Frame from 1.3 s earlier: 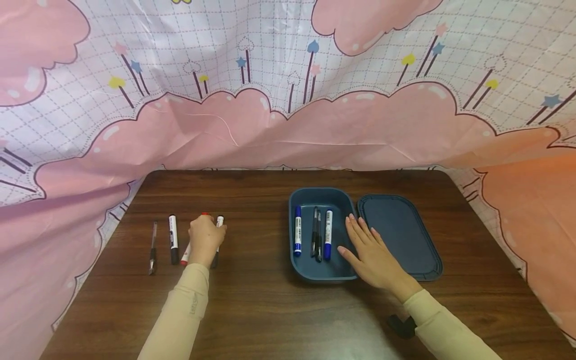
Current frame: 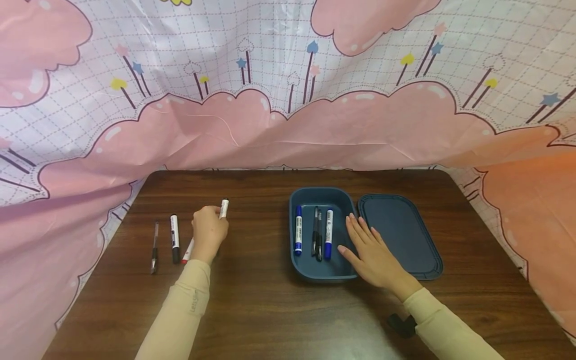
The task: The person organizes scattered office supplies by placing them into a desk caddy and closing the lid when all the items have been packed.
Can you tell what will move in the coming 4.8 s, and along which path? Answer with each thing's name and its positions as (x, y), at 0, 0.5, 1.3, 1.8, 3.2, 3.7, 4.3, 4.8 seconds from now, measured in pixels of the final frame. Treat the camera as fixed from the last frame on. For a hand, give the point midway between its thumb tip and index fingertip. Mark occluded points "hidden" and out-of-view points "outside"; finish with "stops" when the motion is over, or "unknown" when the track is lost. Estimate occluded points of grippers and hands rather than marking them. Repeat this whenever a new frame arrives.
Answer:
white marker with black cap: (220, 226) (234, 200) (290, 208) (308, 222) hidden hidden hidden (309, 243)
left hand: (228, 213) (242, 189) (299, 196) (315, 208) (321, 231) (321, 232) (323, 224) (328, 205)

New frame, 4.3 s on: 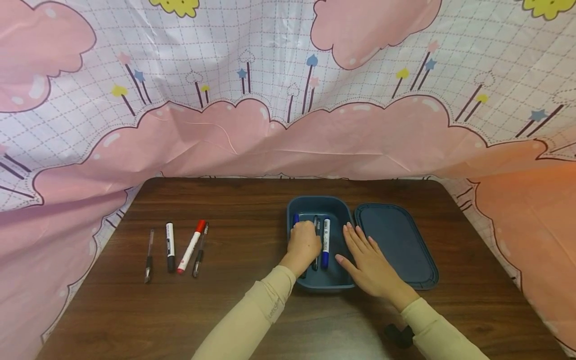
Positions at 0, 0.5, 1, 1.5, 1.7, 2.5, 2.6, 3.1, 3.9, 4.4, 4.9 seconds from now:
clear pen with black grip: (202, 250) (202, 250) (202, 250) (202, 250) (202, 250) (202, 250) (202, 250) (202, 250) (201, 249) (200, 243) (203, 231)
left hand: (321, 232) (326, 212) (308, 187) (270, 171) (240, 170) (206, 218) (206, 223) (210, 242) (205, 249) (205, 241) (209, 227)

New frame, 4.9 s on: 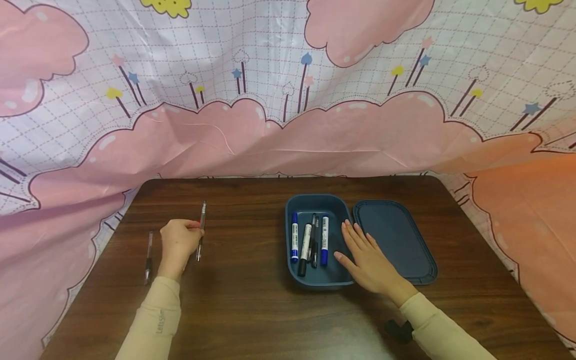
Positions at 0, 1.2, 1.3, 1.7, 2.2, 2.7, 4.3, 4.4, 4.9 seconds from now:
clear pen with black grip: (201, 231) (264, 209) (273, 210) (294, 216) (309, 229) (312, 236) (312, 239) stops
left hand: (207, 227) (269, 207) (277, 208) (298, 213) (313, 224) (315, 232) (320, 235) (319, 235) (313, 220)

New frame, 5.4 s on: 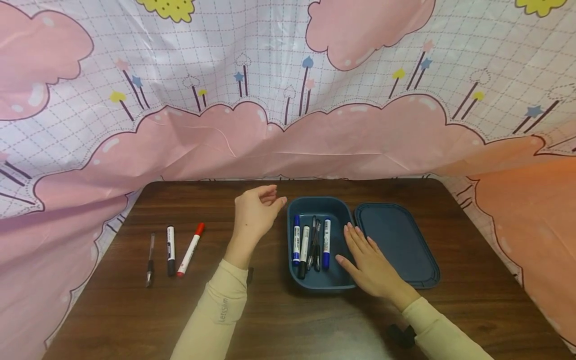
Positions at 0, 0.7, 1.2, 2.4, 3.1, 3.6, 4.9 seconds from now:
white marker with red cap: (191, 250) (191, 250) (191, 250) (191, 250) (194, 248) (195, 241) (261, 197)
left hand: (285, 192) (204, 196) (190, 216) (204, 240) (201, 246) (201, 236) (266, 193)

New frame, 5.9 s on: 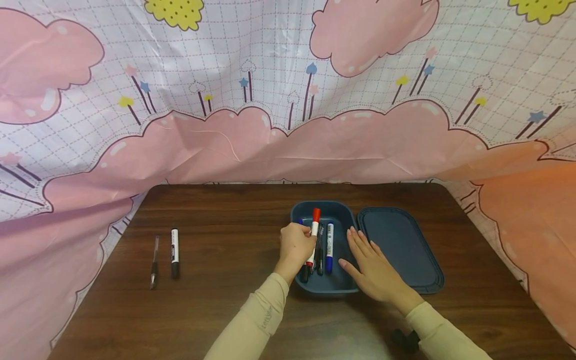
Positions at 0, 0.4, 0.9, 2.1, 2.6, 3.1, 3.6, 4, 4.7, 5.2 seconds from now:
white marker with red cap: (313, 237) (316, 242) (314, 246) stops
left hand: (317, 232) (321, 241) (319, 243) (320, 235) (308, 212) (260, 189) (199, 202) (177, 226) (184, 250) (183, 258)

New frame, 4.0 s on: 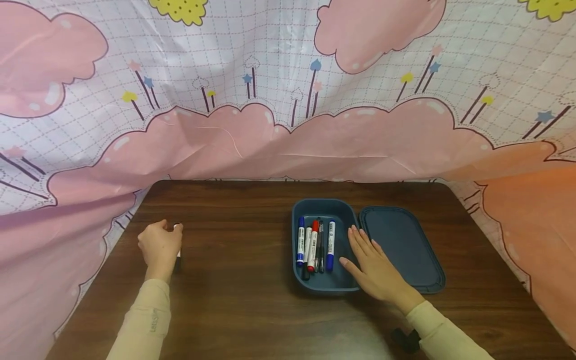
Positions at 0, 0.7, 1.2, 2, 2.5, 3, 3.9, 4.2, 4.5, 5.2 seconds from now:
white marker with black cap: (177, 248) (177, 248) (179, 248) (186, 231) (199, 206) (228, 192) (301, 222) (312, 232) (315, 236) (318, 245)
left hand: (179, 222) (186, 246) (185, 254) (191, 232) (205, 209) (232, 196) (303, 224) (315, 233) (319, 236) (322, 248)

